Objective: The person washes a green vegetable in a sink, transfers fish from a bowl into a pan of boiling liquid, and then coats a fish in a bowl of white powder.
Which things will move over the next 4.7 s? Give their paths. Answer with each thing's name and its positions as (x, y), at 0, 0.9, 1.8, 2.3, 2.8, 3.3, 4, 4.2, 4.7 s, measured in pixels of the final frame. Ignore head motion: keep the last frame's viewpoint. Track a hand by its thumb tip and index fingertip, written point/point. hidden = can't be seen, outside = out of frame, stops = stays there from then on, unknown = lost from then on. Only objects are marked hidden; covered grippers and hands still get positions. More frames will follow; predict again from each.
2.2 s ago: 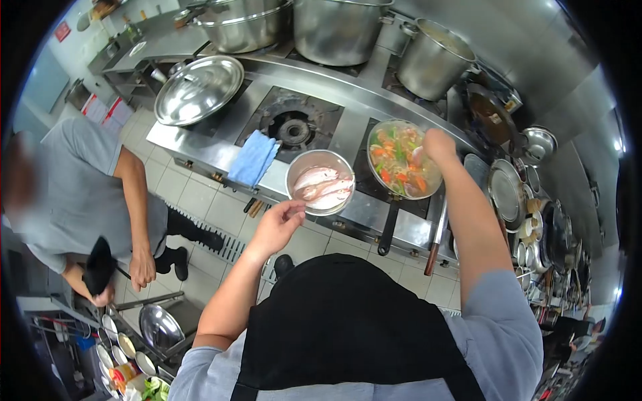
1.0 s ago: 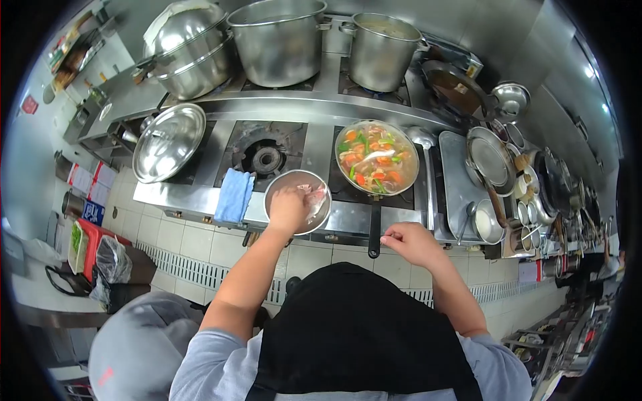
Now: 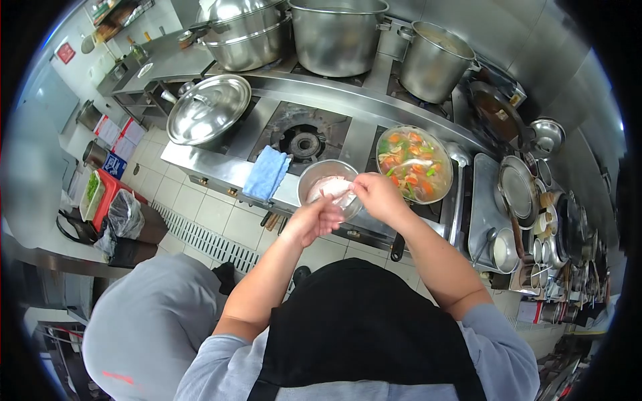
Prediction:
small pale pink fish: (342, 197) (351, 192) (364, 205) (343, 146) (332, 185) (312, 215) (294, 156) (296, 144) (306, 197)
small pale pink fish: hidden (332, 200) (347, 184) (320, 182) (321, 189) (300, 220) (284, 161) (286, 149) (292, 203)
left hand: (324, 191)/(335, 200) (318, 218)/(321, 220) (345, 188)/(341, 180) (312, 171)/(315, 172) (318, 172)/(321, 171) (295, 202)/(291, 197) (284, 146)/(286, 146) (287, 134)/(290, 136) (293, 186)/(296, 183)
right hand: (353, 182)/(355, 184) (368, 181)/(376, 184) (379, 198)/(384, 201) (371, 147)/(372, 154) (354, 198)/(355, 197) (347, 232)/(357, 233) (304, 171)/(308, 149) (309, 152)/(309, 140) (312, 215)/(312, 204)

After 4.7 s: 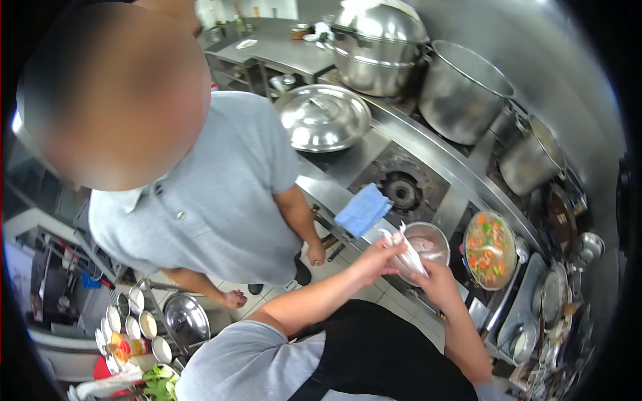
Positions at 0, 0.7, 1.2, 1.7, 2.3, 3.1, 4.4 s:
small pale pink fish: (410, 257) (419, 282) (413, 275) (398, 265) (427, 280) (447, 282) (452, 289)
small pale pink fish: (401, 261) (414, 294) (408, 292) (396, 287) (421, 296) (451, 297) (455, 303)
left hand: (403, 243)/(402, 238) (415, 274)/(416, 269) (401, 271)/(405, 265) (375, 259)/(384, 252) (411, 275)/(415, 267) (363, 287)/(362, 286) (304, 323)/(297, 327)
right hand: (412, 276)/(413, 265) (429, 300)/(426, 300) (429, 293)/(427, 291) (423, 284)/(421, 280) (451, 288)/(449, 287) (464, 288)/(460, 287) (468, 290)/(464, 290)

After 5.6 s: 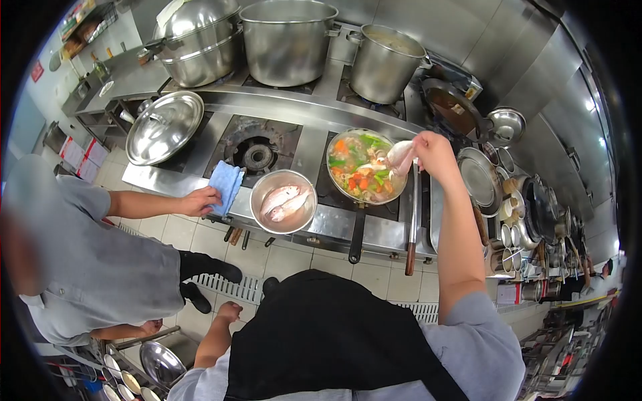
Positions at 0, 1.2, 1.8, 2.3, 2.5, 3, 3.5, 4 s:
small pale pink fish: (399, 152) (367, 147) stops
small pale pink fish: (403, 164) (375, 156) (375, 156) (375, 156) (375, 156) (375, 156) (375, 156) hidden
small pale pink fish: (279, 197) (279, 197) (279, 197) (270, 207) (270, 205) (285, 178) (289, 189) (278, 191)
left hand: (241, 308)/(238, 305) (234, 306)/(230, 307) (238, 303)/(236, 306) (239, 320)/(237, 323) (233, 311)/(231, 313) (245, 273)/(244, 272) (259, 226)/(256, 223) (284, 199)/(277, 189)
right hand: (416, 141)/(414, 145) (368, 119)/(367, 116) (281, 198)/(274, 191) (279, 196)/(275, 192) (279, 195)/(276, 190) (287, 179)/(290, 169) (294, 185)/(298, 180) (277, 191)/(290, 190)

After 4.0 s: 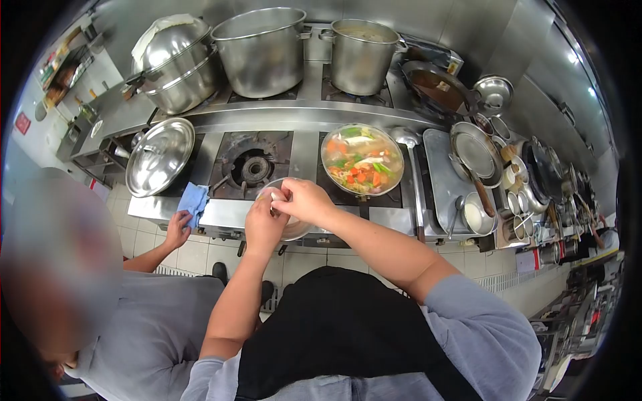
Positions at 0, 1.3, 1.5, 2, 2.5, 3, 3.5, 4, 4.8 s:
small pale pink fish: (277, 198) (294, 197) (319, 169) (309, 207) (319, 223) (382, 211) (399, 199) (426, 209) (385, 172)
left hand: (285, 206)/(276, 197) (271, 224)/(259, 210) (265, 224)/(255, 213) (276, 232)/(269, 226) (276, 250)/(273, 245) (269, 312)/(265, 309) (281, 322)/(277, 323) (283, 309)/(280, 310) (250, 324)/(248, 322)
right hand: (276, 199)/(289, 196) (296, 183)/(300, 185) (320, 157)/(325, 159) (310, 200)/(313, 199) (328, 210)/(325, 212) (391, 198)/(386, 204) (406, 187)/(402, 191) (433, 202)/(431, 205) (397, 159)/(398, 164)

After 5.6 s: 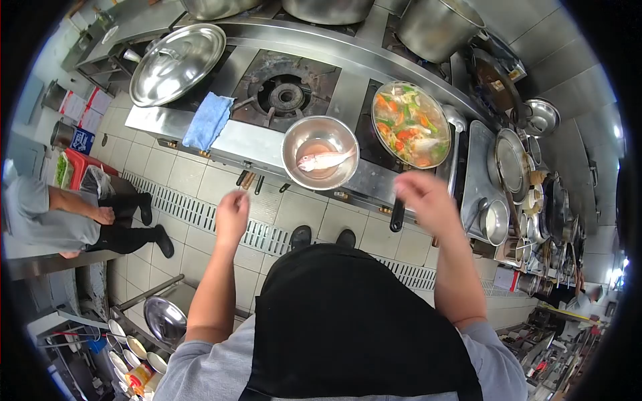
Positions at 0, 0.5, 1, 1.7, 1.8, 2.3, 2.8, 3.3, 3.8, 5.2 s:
round stainless steel bowl: (320, 152) (322, 156) (304, 163) (175, 200) (155, 203) (92, 182) (76, 176) (77, 170) (94, 221) outside
small pale pink fish: (324, 160) (332, 162) (301, 134) (146, 184) (123, 197) (77, 260) (100, 285) (175, 250) (204, 245) outside
left hand: (246, 192)/(244, 190) (319, 160)/(316, 147) (297, 147)/(286, 139) (148, 192)/(151, 189) (123, 197)/(129, 197) (76, 259)/(80, 258) (97, 283)/(100, 283) (169, 247)/(179, 246) (198, 249)/(208, 241) outside
right hand: (398, 185)/(398, 181) (325, 194)/(332, 181) (317, 198)/(322, 189) (201, 217)/(201, 207) (178, 217)/(177, 207) (98, 185)/(100, 178) (75, 187)/(74, 182) (72, 175)/(72, 168) (92, 228)/(88, 223) (219, 386)/(223, 399)

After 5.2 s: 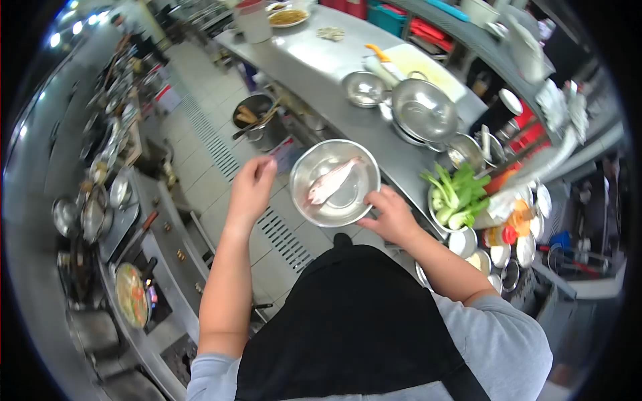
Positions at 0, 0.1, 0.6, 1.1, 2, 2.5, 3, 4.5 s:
round stainless steel bowl: (335, 183) (342, 195) (361, 253) (403, 274) (448, 278) (458, 277) (442, 288) (443, 275)
small pale pink fish: (330, 182) (338, 194) (364, 250) (406, 270) (446, 273) (454, 277) (428, 286) (441, 283)
left hand: (272, 161)/(270, 160) (301, 189)/(299, 182) (348, 266)/(347, 253) (397, 291)/(390, 281) (436, 286)/(430, 272) (446, 286)/(442, 270) (428, 293)/(428, 278) (425, 282)/(430, 272)
right hand: (358, 221)/(367, 202) (366, 235)/(375, 216) (501, 266)/(504, 264) (504, 287)/(503, 288) (521, 275)/(517, 275) (481, 272)/(477, 268) (432, 289)/(431, 279) (450, 274)/(449, 268)

